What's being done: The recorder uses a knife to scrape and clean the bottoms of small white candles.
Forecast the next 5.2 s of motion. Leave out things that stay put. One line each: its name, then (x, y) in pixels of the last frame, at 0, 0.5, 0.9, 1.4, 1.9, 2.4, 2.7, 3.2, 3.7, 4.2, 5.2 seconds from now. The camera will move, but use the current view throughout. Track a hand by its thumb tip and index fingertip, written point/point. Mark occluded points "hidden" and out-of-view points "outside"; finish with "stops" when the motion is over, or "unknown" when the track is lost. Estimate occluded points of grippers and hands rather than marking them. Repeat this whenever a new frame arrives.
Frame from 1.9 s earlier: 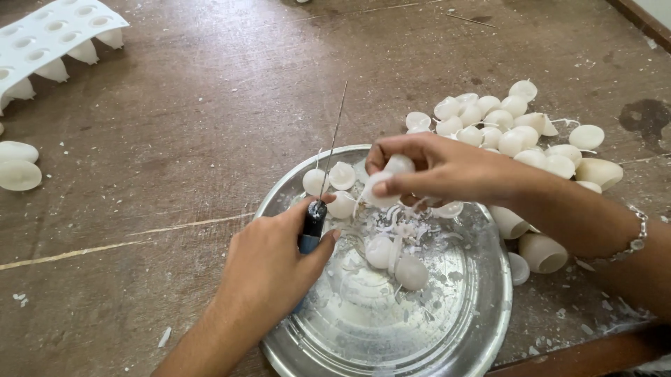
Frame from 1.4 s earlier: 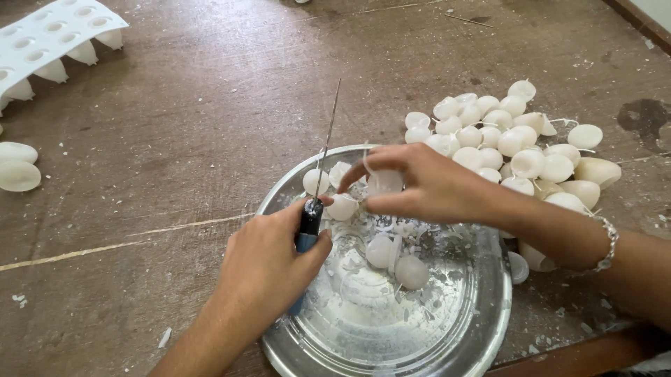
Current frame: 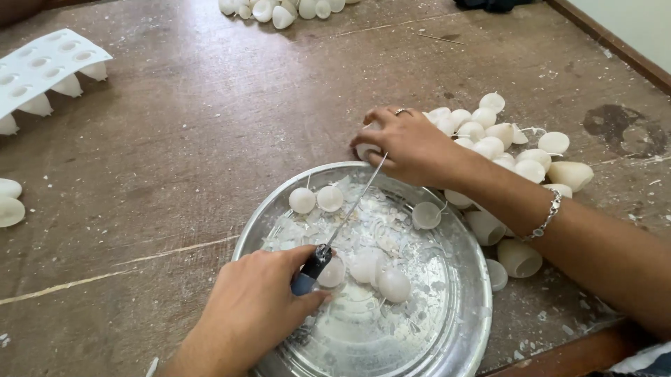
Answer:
blue-handled knife: (324, 252) (282, 230) (268, 220) (263, 206) (275, 220) (236, 200) (232, 198) (267, 212) stops
small white candle: (330, 271) (299, 260) (292, 247) (295, 225) (263, 267) (238, 251) hidden hidden hidden hidden hidden
small white candle: (302, 200) (302, 200) (304, 200) (330, 185) (333, 213) (352, 148) (334, 156) stops
small white candle: (330, 198) (325, 203) (336, 207) (353, 213) (354, 183) (355, 147) (356, 123) stops
small white candle: (367, 266) (367, 266) (367, 266) (367, 266) (367, 266) (367, 266) (367, 266) (367, 266) (367, 266) (370, 243) (405, 233)
small white candle: (393, 285) (393, 285) (393, 285) (393, 285) (393, 285) (393, 285) (393, 285) (393, 285) (393, 285) (393, 285) (392, 216)
white wax ring: hidden hidden hidden hidden hidden hidden hidden (351, 280) (348, 320) stops
left hand: (331, 299)/(317, 262) (310, 282)/(288, 255) (302, 270)/(271, 257) (306, 250)/(282, 217) (329, 250)/(297, 179) (294, 220)/(258, 170) (280, 220)/(261, 185) (309, 234)/(294, 209) (310, 235)/(294, 208) (310, 238)/(293, 215) (307, 234)/(293, 217)
right hand: (365, 161)/(354, 145) (332, 223)/(323, 199) (309, 234)/(287, 210) (331, 202)/(318, 194) (328, 211)/(310, 212) (342, 163)/(332, 134) (382, 266)/(335, 222) (373, 267)/(347, 267) (368, 265)/(338, 248) (353, 234)/(356, 240) (398, 231)/(385, 227)

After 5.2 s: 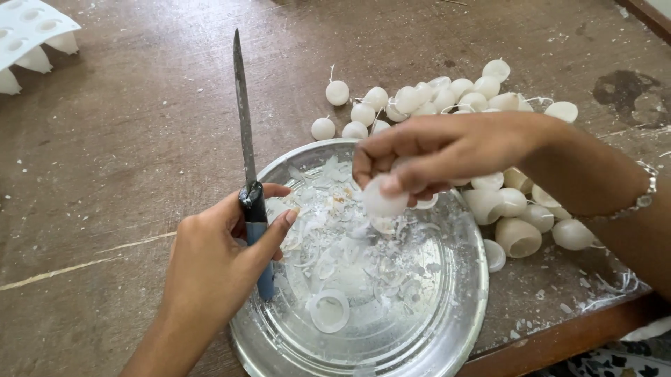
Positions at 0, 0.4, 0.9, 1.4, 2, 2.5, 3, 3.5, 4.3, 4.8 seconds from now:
blue-handled knife: (252, 193) (250, 196) (187, 188) (211, 229) (288, 214) (329, 230) (406, 201) (412, 196) (433, 234) (430, 237)
small white candle: hidden hidden hidden hidden (293, 303) (234, 267) (211, 212) (201, 228) stops
small white candle: (400, 214) (418, 209) (442, 154) (389, 134) (292, 96) stops
small white candle: (385, 196) (384, 219) (411, 165) (368, 158) (288, 146) stops
left hand: (295, 216)/(281, 197) (289, 220)/(276, 206) (222, 213)/(201, 206) (235, 278)/(197, 291) (304, 214)/(327, 228) (245, 199)/(262, 230) (237, 207)/(230, 182) (364, 234)/(354, 218) (395, 255)/(402, 251) (397, 257)/(408, 254)
right hand: (392, 212)/(379, 207) (392, 249)/(418, 241) (419, 190)/(407, 163) (317, 131)/(305, 107) (332, 259)/(296, 210) (374, 210)/(343, 232) (401, 220)/(396, 210) (427, 203)/(411, 197) (424, 260)/(432, 244) (425, 256)/(429, 253)

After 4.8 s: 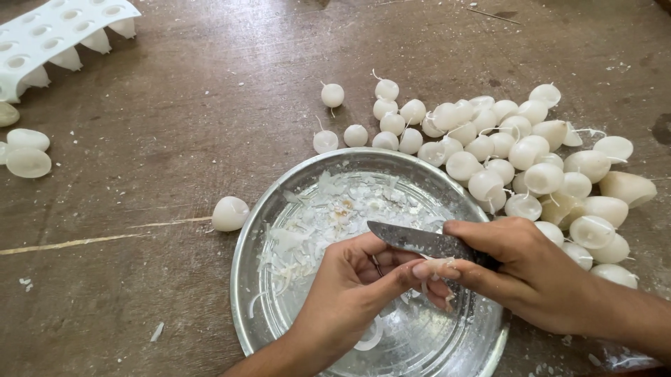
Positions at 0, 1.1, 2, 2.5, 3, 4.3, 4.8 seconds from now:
blue-handled knife: (456, 247) (452, 255) (456, 253) (456, 261) (462, 263) (454, 256) (448, 247)
left hand: (420, 263)/(432, 261) (419, 267)/(429, 268) (424, 262)/(434, 271) (427, 276)/(435, 277) (425, 286)/(437, 277) (427, 280)/(445, 269) (426, 279)/(448, 261)
right hand: (448, 265)/(452, 264) (444, 280)/(461, 276) (446, 275)/(456, 280) (451, 288)/(464, 282) (455, 283)/(442, 286) (446, 276)/(452, 263) (446, 268)/(441, 245)

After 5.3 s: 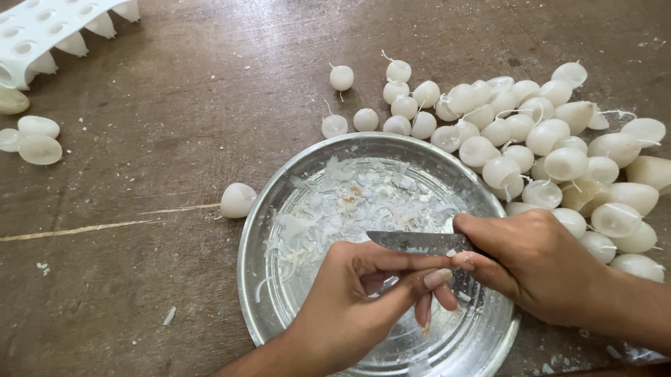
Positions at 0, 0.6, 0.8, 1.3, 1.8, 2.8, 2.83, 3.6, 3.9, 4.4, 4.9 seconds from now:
blue-handled knife: (456, 244) (458, 227) (474, 233) (473, 248) (472, 283) (480, 272) (480, 272) (484, 272) (491, 290) (485, 295) (481, 285)
left hand: (441, 277)/(460, 263) (405, 248)/(416, 238) (407, 244)/(410, 231) (411, 241)/(421, 225) (439, 266)/(449, 249) (440, 279)/(462, 251) (439, 283)/(462, 252) (447, 278)/(458, 273) (451, 277)/(462, 277) (459, 286)/(470, 287) (454, 283)/(466, 285)
right hand: (458, 260)/(462, 241) (455, 262)/(459, 242) (473, 244)/(494, 249) (456, 300)/(473, 242) (454, 308)/(487, 267) (466, 298)/(479, 281) (466, 298)/(477, 282) (470, 304)/(495, 282) (480, 314)/(501, 280) (474, 322)/(497, 286) (465, 314)/(499, 278)

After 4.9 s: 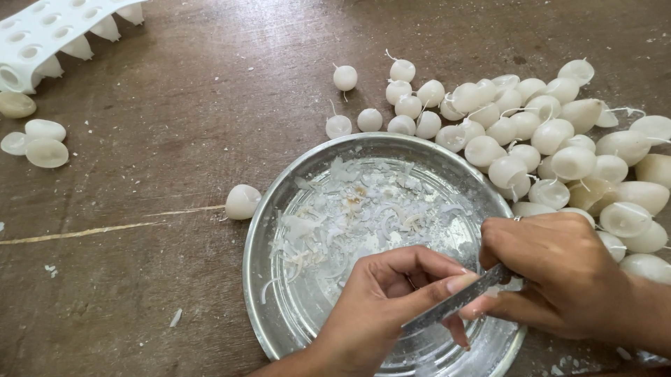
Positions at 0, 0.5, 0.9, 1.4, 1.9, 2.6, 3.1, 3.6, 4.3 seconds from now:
blue-handled knife: (483, 283) (475, 284) (469, 273) (462, 261) (447, 236) (473, 233) (462, 262) (473, 268) (466, 269)
left hand: (457, 280)/(468, 283) (454, 284)/(458, 278) (452, 289)/(460, 281) (419, 289)/(451, 265) (356, 244)/(377, 219) (423, 261)/(425, 242) (433, 285)/(445, 260) (424, 288)/(444, 261) (419, 285)/(447, 259)
right hand: (467, 312)/(502, 276) (464, 308)/(496, 275) (461, 304)/(489, 267) (453, 282)/(477, 252) (455, 248)/(468, 237) (474, 271)/(480, 236) (471, 287)/(479, 273) (469, 286)/(477, 288) (467, 291)/(479, 290)

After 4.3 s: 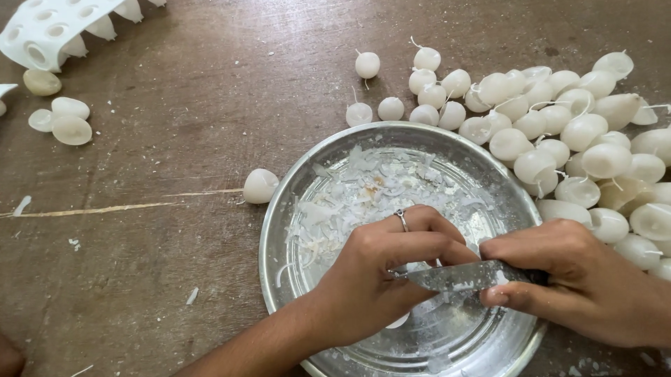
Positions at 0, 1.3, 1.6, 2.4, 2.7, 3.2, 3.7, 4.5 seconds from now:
blue-handled knife: (489, 274) (503, 258) (507, 255) (511, 237) (506, 257) (504, 303) (500, 288) (495, 285)
left hand: (440, 290)/(473, 265) (469, 286)/(477, 266) (465, 281)/(460, 266) (441, 230)/(440, 249) (470, 290)/(470, 278) (468, 314)/(467, 306) (459, 305)/(465, 285) (467, 302)/(472, 272)
right hand: (489, 298)/(501, 297) (498, 275)/(496, 275) (500, 274)/(514, 275) (485, 271)/(501, 245) (498, 298)/(495, 262) (498, 334)/(511, 322) (494, 312)/(507, 312) (492, 306)/(490, 305)

